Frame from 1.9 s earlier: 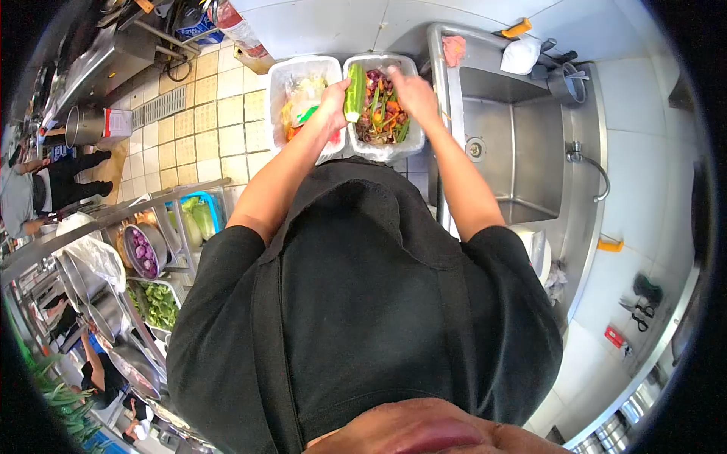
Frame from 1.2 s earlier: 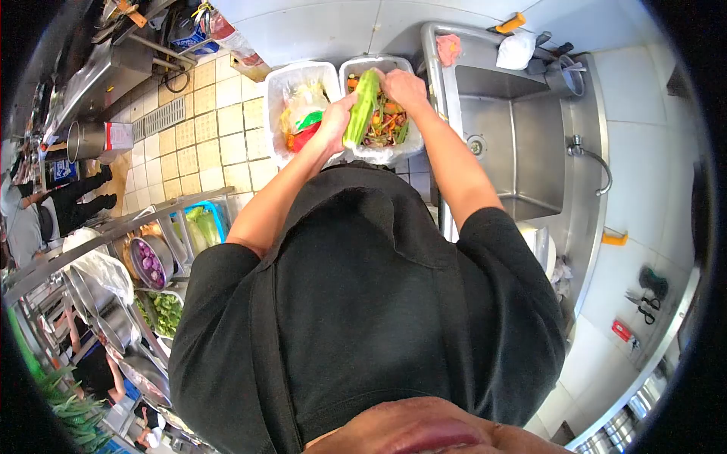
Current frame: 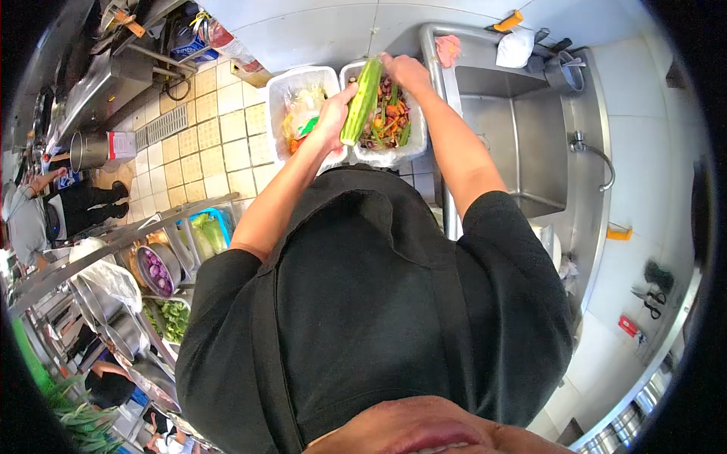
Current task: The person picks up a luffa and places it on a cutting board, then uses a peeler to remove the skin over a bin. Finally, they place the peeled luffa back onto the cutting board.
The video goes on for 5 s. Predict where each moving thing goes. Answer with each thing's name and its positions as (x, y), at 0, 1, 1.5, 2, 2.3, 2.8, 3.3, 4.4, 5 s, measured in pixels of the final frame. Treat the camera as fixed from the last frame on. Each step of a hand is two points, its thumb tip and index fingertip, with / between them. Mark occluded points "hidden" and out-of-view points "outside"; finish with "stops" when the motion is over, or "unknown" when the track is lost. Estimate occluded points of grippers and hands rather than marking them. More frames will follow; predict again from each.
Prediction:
short luffa piece: (361, 102) (347, 98) (345, 101) (351, 100) (363, 100) (349, 97) stops
metal peeler: (383, 58) (383, 88) (352, 116) (405, 57) (382, 82) (364, 98) (354, 118) (389, 91) (351, 124)
left hand: (352, 86)/(368, 94) (337, 82)/(355, 87) (333, 85)/(350, 88) (347, 83)/(363, 91) (355, 83)/(371, 89) (336, 81)/(356, 84) (333, 86)/(351, 89) (336, 82)/(356, 87) (327, 82)/(346, 83)
right hand: (381, 58)/(394, 67) (376, 94)/(388, 105) (358, 110)/(372, 121) (400, 54)/(409, 73) (370, 85)/(376, 90) (367, 103)/(384, 112) (362, 112)/(377, 127) (382, 89)/(397, 98) (359, 120)/(377, 134)

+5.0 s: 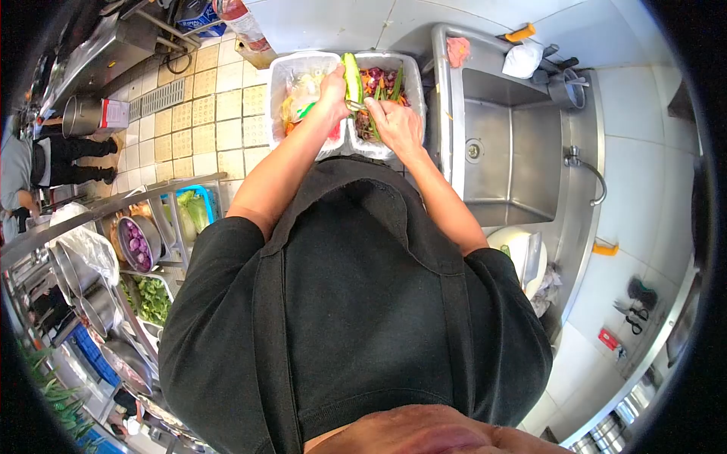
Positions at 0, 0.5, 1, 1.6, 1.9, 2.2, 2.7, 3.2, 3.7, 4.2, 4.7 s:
short luffa piece: (353, 82) (359, 91) (366, 79) (358, 79) (355, 81) (356, 86) (371, 86) (361, 83) (354, 85) (362, 93) (367, 89)
metal peeler: (359, 106) (370, 79) (403, 51) (394, 74) (362, 98) (363, 104) (401, 53) (420, 60) (361, 102) (373, 74) (387, 49)
left hand: (338, 65)/(356, 68) (350, 71)/(367, 80) (366, 60)/(380, 71) (350, 61)/(368, 69) (345, 65)/(362, 68) (346, 70)/(361, 74) (367, 66)/(384, 76) (354, 65)/(372, 73) (343, 67)/(361, 72) (354, 73)/(372, 83) (368, 71)/(375, 72)
right hand: (369, 102)/(383, 119) (377, 79)/(384, 98) (404, 52)/(400, 75) (390, 75)/(404, 84) (371, 99)/(385, 113) (372, 100)/(385, 116) (405, 52)/(409, 70) (401, 68)/(405, 74) (370, 101)/(384, 116) (379, 78)/(388, 99) (396, 52)/(399, 72)

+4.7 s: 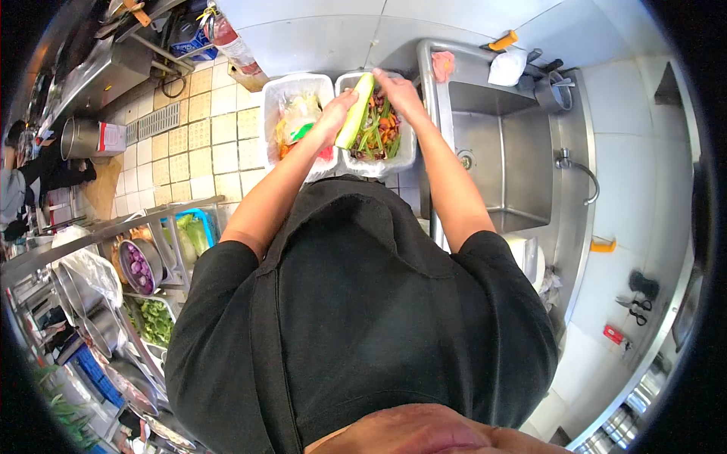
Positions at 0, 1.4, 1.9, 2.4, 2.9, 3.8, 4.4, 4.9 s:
short luffa piece: (356, 110) (347, 106) (347, 108) (356, 107) (341, 106) (356, 114) (355, 110) (342, 103)
metal peeler: (373, 69) (375, 106) (357, 127) (388, 56) (403, 75) (369, 83) (394, 79) (358, 114)
left hand: (356, 93)/(363, 93) (339, 87)/(356, 93) (338, 91)/(354, 96) (355, 88)/(368, 93) (336, 88)/(351, 94) (350, 92)/(366, 104) (349, 91)/(363, 94) (332, 84)/(350, 89)
right hand: (381, 72)/(385, 91) (376, 108)/(386, 118) (363, 124)/(374, 137) (386, 67)/(389, 86) (387, 82)/(393, 89) (374, 86)/(382, 103) (378, 89)/(380, 96) (362, 114)/(374, 127)

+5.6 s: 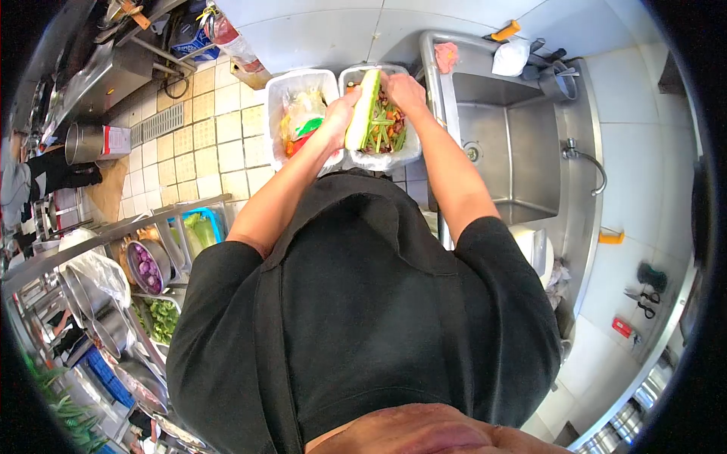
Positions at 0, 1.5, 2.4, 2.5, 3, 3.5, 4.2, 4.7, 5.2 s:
short luffa piece: (363, 109) (361, 108) (345, 99) (343, 97) (347, 103) (356, 103) (344, 97) (344, 99) (348, 109)
metal peeler: (383, 75) (373, 78) (385, 90) (376, 102) (360, 110) (378, 73) (373, 96) (350, 120) (357, 79)
left hand: (356, 86)/(371, 96) (356, 86)/(369, 94) (336, 81)/(352, 87) (334, 79)/(350, 85) (339, 84)/(355, 90) (354, 82)/(367, 86) (335, 78)/(351, 83) (334, 79)/(350, 84) (339, 85)/(355, 93)
right hand: (382, 71)/(390, 87) (378, 78)/(388, 96) (375, 99)/(392, 105) (368, 105)/(385, 114) (363, 109)/(375, 124) (382, 73)/(384, 91) (374, 100)/(383, 113) (358, 119)/(374, 133) (362, 82)/(373, 95)

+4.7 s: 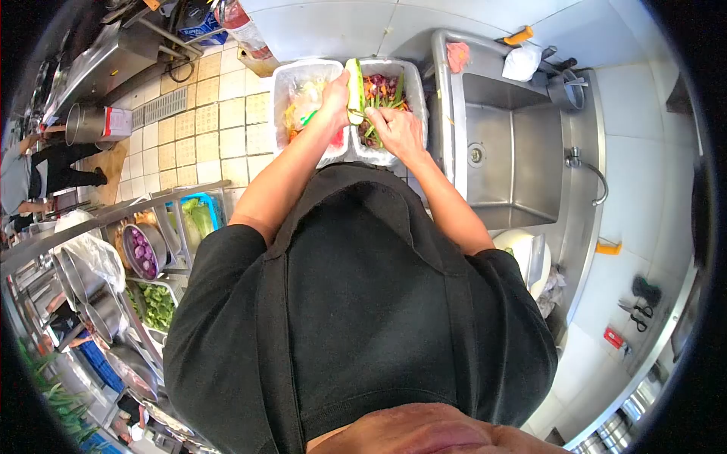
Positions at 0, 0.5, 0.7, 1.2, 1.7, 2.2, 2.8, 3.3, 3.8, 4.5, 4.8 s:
short luffa piece: (354, 91) (358, 101) (367, 97) (343, 91) (354, 99) (509, 244) (510, 312) (510, 292) stops
long ridged luffa piece: (509, 251) (509, 251) (509, 251) (509, 251) (509, 251) (509, 251) (531, 303) (543, 237) (381, 116) (366, 112) (365, 128)
metal peeler: (360, 112) (369, 72) (391, 64) (396, 63) (375, 106) (513, 258) (499, 318) (531, 277) (384, 145) (375, 100) (382, 90)
left hand: (345, 70)/(362, 77) (351, 77)/(367, 86) (360, 74)/(375, 85) (338, 71)/(355, 77) (356, 80)/(369, 85) (503, 214)/(506, 205) (505, 280)/(516, 278) (514, 211)/(516, 212) (376, 89)/(394, 101) (354, 92)/(368, 105) (354, 107)/(364, 122)
right hand: (369, 112)/(384, 127) (375, 75)/(383, 89) (387, 57)/(397, 75) (377, 70)/(378, 78) (364, 112)/(374, 104) (503, 252)/(505, 246) (500, 310)/(495, 318) (524, 274)/(520, 274) (396, 146)/(405, 163) (377, 98)/(385, 117) (381, 84)/(388, 100)

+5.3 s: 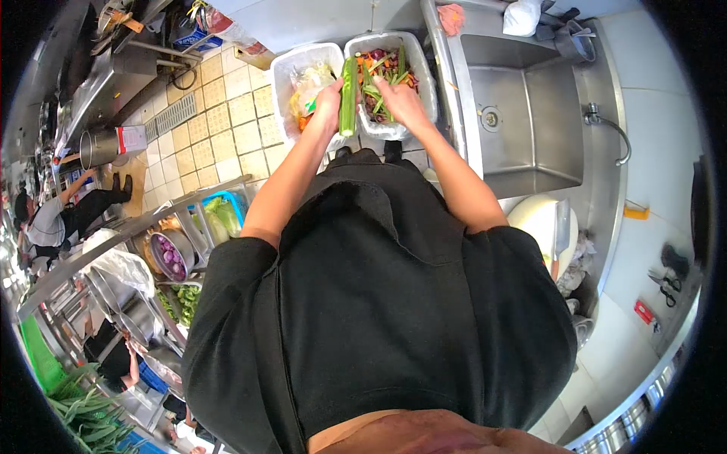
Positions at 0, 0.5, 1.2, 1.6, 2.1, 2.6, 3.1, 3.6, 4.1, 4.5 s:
long ridged luffa piece: (348, 96) (353, 84) (347, 95) (352, 113) (326, 93) (351, 95) (378, 99) (394, 87) (383, 85) (375, 88)
metal peeler: (371, 77) (360, 118) (356, 113) (372, 74) (401, 112) (431, 158) (427, 126) (413, 101) (389, 112) (382, 101)
left hand: (339, 78)/(356, 87) (341, 67)/(361, 72) (332, 78)/(352, 86) (346, 88)/(363, 96) (334, 79)/(336, 91) (395, 93)/(388, 104) (409, 79)/(404, 94) (395, 65)/(407, 80) (379, 64)/(393, 78) (367, 65)/(382, 78)
right hand: (378, 80)/(386, 101) (371, 110)/(383, 127) (362, 109)/(378, 125) (373, 67)/(382, 83) (389, 95)/(378, 104) (413, 163)/(411, 171) (408, 137)/(405, 142) (418, 104)/(419, 117) (399, 114)/(402, 123) (389, 99)/(393, 118)

